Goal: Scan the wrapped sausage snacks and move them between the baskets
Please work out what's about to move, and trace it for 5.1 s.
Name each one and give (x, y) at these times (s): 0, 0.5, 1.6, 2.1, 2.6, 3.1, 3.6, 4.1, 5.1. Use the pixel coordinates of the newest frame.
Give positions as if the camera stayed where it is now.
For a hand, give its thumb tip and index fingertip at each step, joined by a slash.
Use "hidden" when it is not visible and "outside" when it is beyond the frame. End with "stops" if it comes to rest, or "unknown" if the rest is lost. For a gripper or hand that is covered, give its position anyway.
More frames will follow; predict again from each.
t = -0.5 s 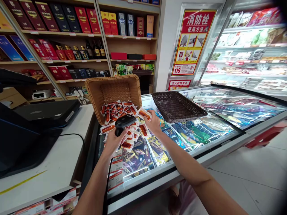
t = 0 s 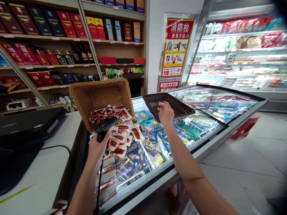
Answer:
black handheld barcode scanner: (105, 126) (100, 126) (116, 128) (93, 127) (99, 127) (104, 128) (110, 128) (86, 128) (90, 128)
wrapped sausage snack: (161, 106) (167, 116) (167, 116) (167, 116) (167, 116) (167, 116) (167, 116) hidden hidden
wrapped sausage snack: (136, 134) (137, 133) (135, 120) (155, 117) (175, 115) stops
wrapped sausage snack: hidden hidden hidden hidden (121, 138) (136, 116) (135, 117) (167, 117) (167, 117)
left hand: (114, 131)/(109, 138) (109, 129)/(104, 136) (121, 136)/(114, 143) (103, 129)/(99, 135) unknown
right hand: (162, 109)/(163, 104) (137, 126)/(143, 128) (136, 124)/(134, 117) (168, 108)/(170, 103) (123, 135)/(126, 137) (144, 115)/(145, 119) (143, 114)/(144, 118) (151, 111)/(151, 113) (130, 128)/(126, 129)

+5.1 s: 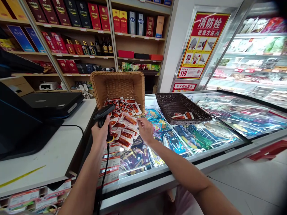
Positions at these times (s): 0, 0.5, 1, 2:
black handheld barcode scanner: (103, 113) (122, 117) (118, 116) (109, 113)
wrapped sausage snack: (130, 121) (144, 110) (163, 105) (179, 112)
wrapped sausage snack: hidden hidden (132, 119) (141, 114)
left hand: (112, 116)/(108, 123) (126, 125)/(117, 129) unknown
right hand: (138, 121)/(134, 121) (152, 112)/(149, 111) (171, 106)/(169, 104) (149, 115)/(147, 118)

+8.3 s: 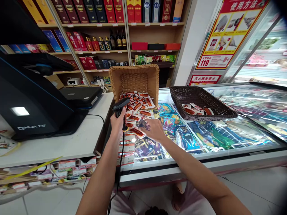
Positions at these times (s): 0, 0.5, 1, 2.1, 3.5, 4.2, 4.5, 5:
black handheld barcode scanner: (120, 106) (124, 106) (132, 108) (113, 104) (135, 109) (130, 107) (127, 107) (126, 107)
wrapped sausage snack: (137, 132) (145, 126) (154, 111) (178, 123) (178, 123) (170, 121) (186, 106) (198, 106)
wrapped sausage snack: hidden hidden hidden (134, 118) (155, 109) (198, 107) hidden hidden
left hand: (127, 107)/(124, 114) (131, 108)/(127, 114) (138, 112)/(132, 118) (121, 106)/(116, 113) (139, 114)/(133, 121) (136, 111)/(131, 116) (133, 110)/(129, 116) (131, 110)/(127, 116)
right hand: (139, 128)/(143, 123) (147, 124)/(149, 123) (158, 114)/(159, 118) (153, 113)/(154, 112) (156, 113)/(158, 110) (164, 126)/(165, 122) (184, 113)/(182, 108) (144, 119)/(149, 119)

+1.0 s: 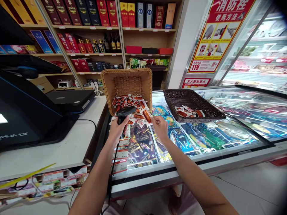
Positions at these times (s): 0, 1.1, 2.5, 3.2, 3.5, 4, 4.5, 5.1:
black handheld barcode scanner: (125, 113) (105, 109) (129, 113) (123, 111) (120, 112) (118, 111) (120, 112) (129, 114)
wrapped sausage snack: (147, 116) (168, 130) (168, 130) (164, 125) (178, 110) (190, 109) stops
wrapped sausage snack: hidden (128, 123) (149, 113) (191, 110) hidden hidden hidden hidden
wrapped sausage snack: hidden hidden hidden (139, 116) (139, 116) (139, 116) (143, 117) (153, 110)
left hand: (131, 117)/(125, 123) (113, 111)/(109, 119) (133, 119)/(126, 126) (129, 116)/(124, 121) (126, 114)/(122, 121) (124, 115)/(120, 121) (125, 115)/(121, 122) (132, 118)/(127, 126)
right hand: (152, 117)/(153, 122) (147, 117)/(148, 116) (149, 117)/(152, 114) (159, 130)/(159, 125) (177, 117)/(175, 111) (138, 123)/(144, 123) (148, 117)/(147, 117) (162, 108)/(159, 114)

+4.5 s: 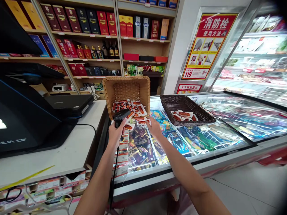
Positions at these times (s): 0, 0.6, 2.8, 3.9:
black handheld barcode scanner: (121, 116) (130, 118) (133, 119) (100, 115)
wrapped sausage snack: (143, 121) (152, 115) (186, 113) hidden
wrapped sausage snack: hidden (141, 120) (151, 118) (183, 114)
left hand: (127, 119)/(122, 126) (133, 123)/(128, 130) (136, 125)/(131, 129) (109, 116)/(107, 123)
right hand: (147, 121)/(146, 121) (161, 113)/(158, 119) (151, 121)/(153, 121) (129, 130)/(132, 123)

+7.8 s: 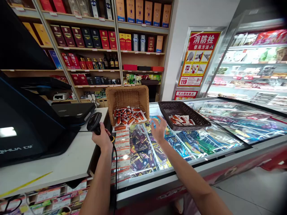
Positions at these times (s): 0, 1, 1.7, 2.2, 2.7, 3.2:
black handheld barcode scanner: (95, 122) (134, 125) (135, 125) (104, 121) (113, 121) (133, 124)
wrapped sausage snack: hidden hidden hidden hidden (138, 115) (151, 119)
left hand: (102, 122)/(102, 128) (136, 131)/(131, 135) (138, 132)/(131, 137) (111, 121)/(109, 127) (118, 124)/(118, 129) (136, 129)/(131, 135)
right hand: (153, 122)/(152, 119) (150, 123)/(151, 125) (152, 124)/(152, 125) (164, 114)/(164, 113) (141, 118)/(138, 115) (156, 124)/(152, 120)

